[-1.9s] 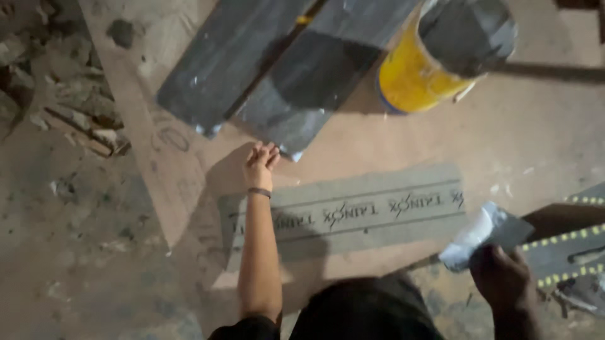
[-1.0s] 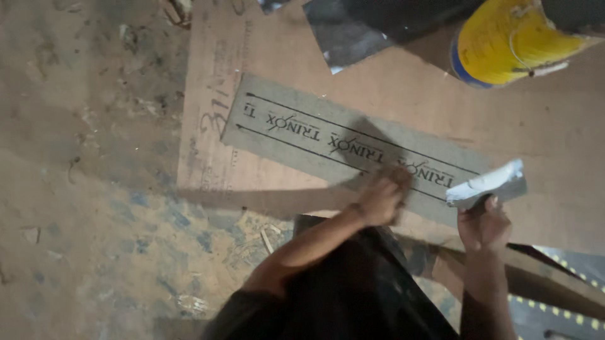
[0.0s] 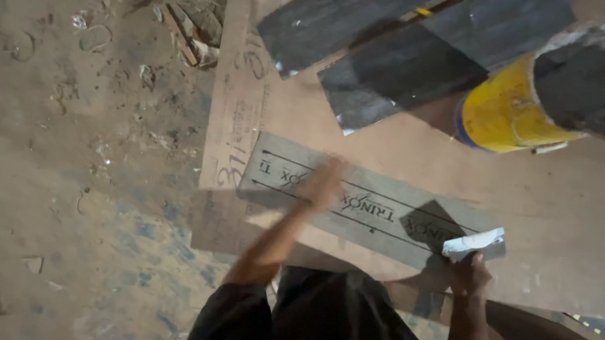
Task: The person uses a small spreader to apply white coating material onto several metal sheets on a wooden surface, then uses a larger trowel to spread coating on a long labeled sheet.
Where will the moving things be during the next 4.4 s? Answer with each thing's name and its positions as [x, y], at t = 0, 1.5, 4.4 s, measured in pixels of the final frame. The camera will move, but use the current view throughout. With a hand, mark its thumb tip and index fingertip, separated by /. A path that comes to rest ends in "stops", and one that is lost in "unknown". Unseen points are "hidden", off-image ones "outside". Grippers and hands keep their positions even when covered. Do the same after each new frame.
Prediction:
small flat metal spreader: [475, 246] [311, 179] [335, 184]
left hand: [331, 176]/[326, 156] [265, 161]/[234, 151] unknown
right hand: [447, 252]/[471, 251] [325, 184]/[324, 185] [344, 179]/[337, 184]

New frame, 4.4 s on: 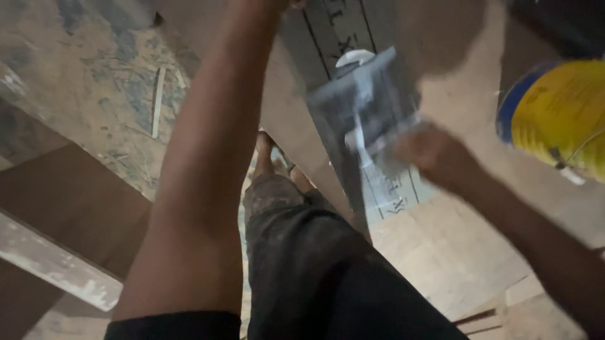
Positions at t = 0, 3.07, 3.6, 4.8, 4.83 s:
small flat metal spreader: [389, 142] [412, 191] [443, 207] [421, 234] [421, 238]
right hand: [409, 147]/[393, 145] [432, 219]/[428, 201] [451, 225]/[454, 214] [414, 257]/[421, 238] [404, 263]/[415, 242]

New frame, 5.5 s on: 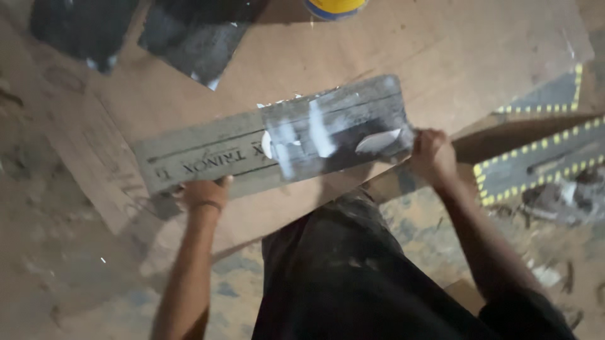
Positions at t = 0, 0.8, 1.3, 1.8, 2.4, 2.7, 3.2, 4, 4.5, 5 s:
small flat metal spreader: [408, 142] [255, 143] [282, 156] [263, 166] [355, 138] [360, 139] [325, 144] [337, 118] [347, 138] [312, 154]
left hand: [231, 180]/[197, 176] [209, 197]/[208, 202] [211, 200]/[206, 204] [185, 206]/[190, 212] unknown
right hand: [413, 149]/[414, 145] [263, 169]/[261, 156] [290, 162]/[283, 155] [284, 158]/[269, 166] [364, 125]/[345, 137] [388, 138]/[355, 146] [337, 132]/[319, 140] [362, 113]/[346, 113] [366, 131]/[350, 136] [332, 145]/[317, 148]

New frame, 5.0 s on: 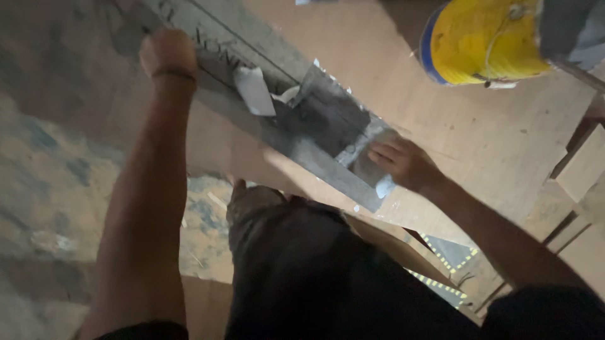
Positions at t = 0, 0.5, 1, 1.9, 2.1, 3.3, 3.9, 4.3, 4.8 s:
small flat metal spreader: [367, 158] [406, 186] [404, 181] [380, 210] [385, 198] [403, 174] [355, 163] [402, 147] [265, 31]
left hand: [180, 48]/[177, 57] [157, 20]/[160, 28] [169, 30]/[158, 35] [179, 35]/[164, 29] [176, 33]/[161, 27] [198, 29]/[194, 28] [204, 37]/[193, 35] [186, 32]/[171, 28] [196, 37]/[190, 22]
right hand: [389, 167]/[376, 158] [428, 191]/[408, 181] [425, 190]/[403, 176] [386, 224]/[386, 206] [385, 211]/[396, 191] [416, 173]/[418, 169] [357, 182]/[368, 168] [394, 150]/[397, 146] [268, 56]/[272, 50]

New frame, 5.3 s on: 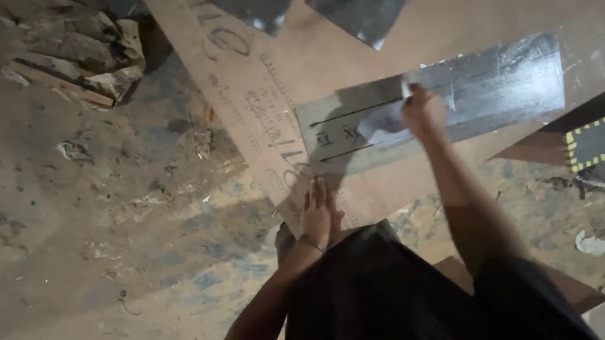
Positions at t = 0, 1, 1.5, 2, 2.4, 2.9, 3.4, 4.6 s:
small flat metal spreader: [407, 90] [434, 123] [414, 107] [347, 103] [359, 94] [485, 92] [318, 122] [331, 130]
right hand: [411, 98]/[410, 86] [422, 135]/[427, 122] [409, 121]/[411, 122] [350, 120]/[350, 109] [365, 115]/[365, 102] [464, 101]/[464, 104] [328, 124]/[329, 115] [342, 132]/[342, 129]

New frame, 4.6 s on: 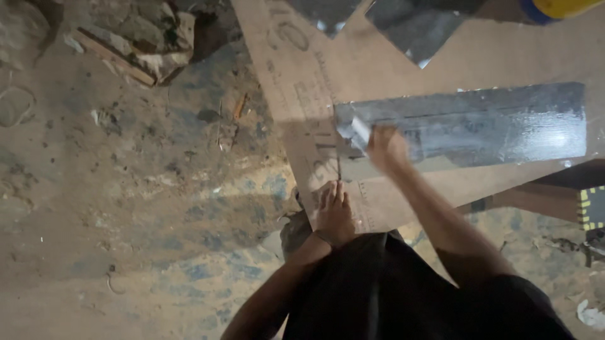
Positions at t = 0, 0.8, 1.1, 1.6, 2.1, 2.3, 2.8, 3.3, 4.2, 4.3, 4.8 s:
small flat metal spreader: [360, 135] [422, 169] [523, 120] [432, 146] [418, 136] [398, 186] [435, 158] [468, 158] [394, 149] [382, 158] [443, 190]
long grey sheet labeled TRINOX: [461, 129] [461, 129] [461, 129] [461, 129] [461, 129] [461, 129] [461, 129] [461, 129] [477, 126] stops
left hand: [359, 215]/[348, 187] [350, 190]/[336, 176] [334, 185]/[333, 181] [334, 187]/[336, 180] [333, 191]/[335, 176] [333, 189]/[335, 173] [332, 188]/[335, 174] [332, 187]/[335, 177] [347, 161]/[374, 172] [342, 157]/[377, 168] [355, 153]/[379, 160]
right hand: [370, 138]/[370, 136] [427, 182]/[428, 175] [520, 133]/[516, 136] [442, 156]/[444, 155] [417, 164]/[418, 152] [413, 185]/[405, 175] [447, 166]/[434, 158] [471, 176]/[472, 157] [397, 151]/[399, 156] [393, 161]/[392, 163] [440, 197]/[428, 179]

